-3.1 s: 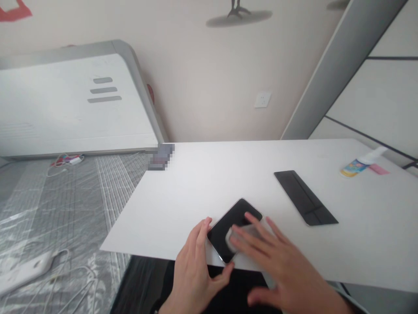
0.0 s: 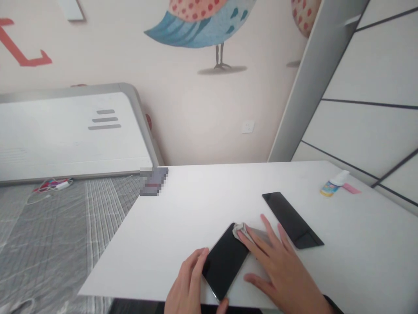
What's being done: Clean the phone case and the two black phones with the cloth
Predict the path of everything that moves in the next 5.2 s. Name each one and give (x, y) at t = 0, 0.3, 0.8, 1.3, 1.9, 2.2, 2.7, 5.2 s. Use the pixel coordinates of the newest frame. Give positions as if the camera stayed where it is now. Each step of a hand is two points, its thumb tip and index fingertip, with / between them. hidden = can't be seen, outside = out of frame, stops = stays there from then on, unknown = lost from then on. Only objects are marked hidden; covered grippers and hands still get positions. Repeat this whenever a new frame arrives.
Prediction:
black phone with light-coloured rim: (226, 260) (210, 248) (186, 231) (189, 233) (190, 235) (190, 231) stops
larger all-black phone: (292, 220) (292, 220) (286, 220) (216, 234) (213, 234) (217, 231) stops
grey cleaning cloth: (248, 234) (235, 280) (295, 216) (219, 226) (215, 226) (223, 238) (222, 266) hidden
right hand: (234, 293)/(228, 247) (241, 296)/(231, 289) (290, 215)/(290, 209) (219, 231)/(218, 225) (215, 232)/(212, 225) (226, 236)/(222, 237) (234, 262)/(230, 255) unknown

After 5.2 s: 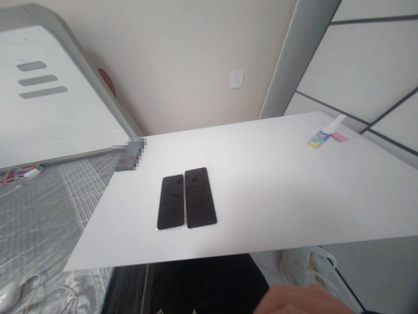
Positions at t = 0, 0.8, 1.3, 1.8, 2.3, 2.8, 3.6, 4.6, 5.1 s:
grey cleaning cloth: hidden hidden (244, 183) (248, 197) (248, 192) (243, 191) (247, 193) stops
small spray bottle with colourful label: (325, 133) (325, 133) (325, 133) (325, 133) (325, 133) (325, 133) (321, 131) (272, 185) (312, 143)

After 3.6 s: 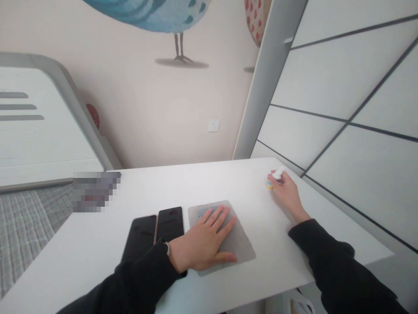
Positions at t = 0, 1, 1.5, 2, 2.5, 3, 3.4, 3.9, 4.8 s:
larger all-black phone: (171, 237) (171, 237) (171, 237) (171, 237) (171, 246) (195, 262) (195, 265) (196, 271) (195, 274)
grey cleaning cloth: (220, 235) (220, 235) (220, 235) (220, 235) (221, 239) (253, 191) (200, 252) (199, 253) (209, 256)
small spray bottle with colourful label: (275, 178) (242, 228) (270, 189) (275, 185) (280, 181) stops
left hand: (240, 260)/(235, 219) (118, 212)/(121, 198) (123, 214)/(129, 204) (129, 227)/(136, 215) (180, 300)/(181, 266) outside/(202, 298) (192, 311)/(176, 304) outside/(175, 285) outside/(174, 275)
right hand: (267, 173)/(273, 171) (231, 227)/(223, 221) (260, 191)/(261, 179) unknown

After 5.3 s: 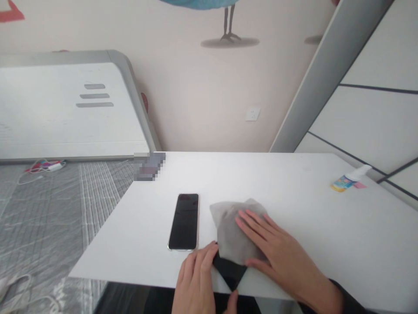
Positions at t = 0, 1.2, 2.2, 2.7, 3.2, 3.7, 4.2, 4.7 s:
larger all-black phone: (235, 255) (233, 253) (237, 245) (240, 243) (238, 247) (241, 242) stops
grey cleaning cloth: (240, 231) (250, 238) (227, 241) (239, 263) (242, 228) (248, 264) (228, 232) (238, 262)
left hand: (214, 284)/(214, 249) (220, 283)/(213, 239) (221, 280)/(208, 238) (219, 284)/(212, 238) (220, 279)/(213, 237) (219, 293)/(217, 239) (216, 284)/(216, 238) (215, 292)/(214, 240)
right hand: (233, 288)/(227, 234) (251, 281)/(241, 230) (204, 313)/(207, 240) outside/(227, 271) (226, 268)/(233, 218) outside/(243, 263) (212, 287)/(215, 229) outside/(221, 280)

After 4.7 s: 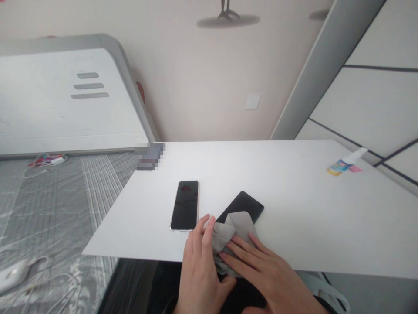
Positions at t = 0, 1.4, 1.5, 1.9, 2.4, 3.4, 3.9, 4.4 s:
larger all-black phone: (236, 223) (235, 219) (236, 221) (234, 225) (232, 229) (232, 229) (234, 218) (230, 237)
grey cleaning cloth: (235, 240) (236, 233) (245, 229) (227, 214) (234, 214) (238, 216) (227, 227) (235, 218)
left hand: (213, 265)/(212, 221) (214, 255)/(211, 219) (216, 252)/(212, 219) (216, 253)/(213, 219) (217, 253)/(213, 219) (220, 250)/(211, 218) stops
right hand: outside/(219, 255) (240, 284)/(228, 241) (248, 258)/(238, 226) (218, 262)/(219, 211) (237, 234)/(230, 206) (224, 259)/(222, 209) (224, 285)/(214, 221) (226, 277)/(219, 218)

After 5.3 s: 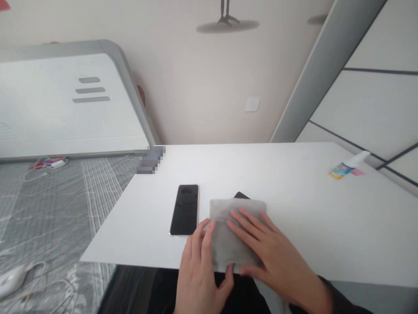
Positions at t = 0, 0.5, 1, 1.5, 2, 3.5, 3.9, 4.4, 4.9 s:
larger all-black phone: (237, 215) (227, 248) (228, 240) (237, 221) (236, 222) (243, 214) (245, 208) (261, 219) hidden
grey cleaning cloth: (238, 234) (240, 225) (244, 229) (232, 231) (232, 234) (236, 236) (238, 234) (241, 240) (240, 242)
left hand: (219, 258)/(213, 225) (219, 259)/(210, 227) (216, 260)/(209, 228) (214, 263)/(208, 230) (212, 263)/(206, 228) (216, 262)/(214, 234) (256, 242)/(250, 211) (249, 255)/(262, 223) (249, 256)/(263, 225)
right hand: (234, 280)/(226, 225) (226, 273)/(225, 219) (234, 233)/(225, 208) (220, 249)/(204, 223) (218, 253)/(204, 224) (223, 237)/(220, 206) (259, 210)/(238, 189) (259, 228)/(239, 192) (260, 229)/(240, 193)

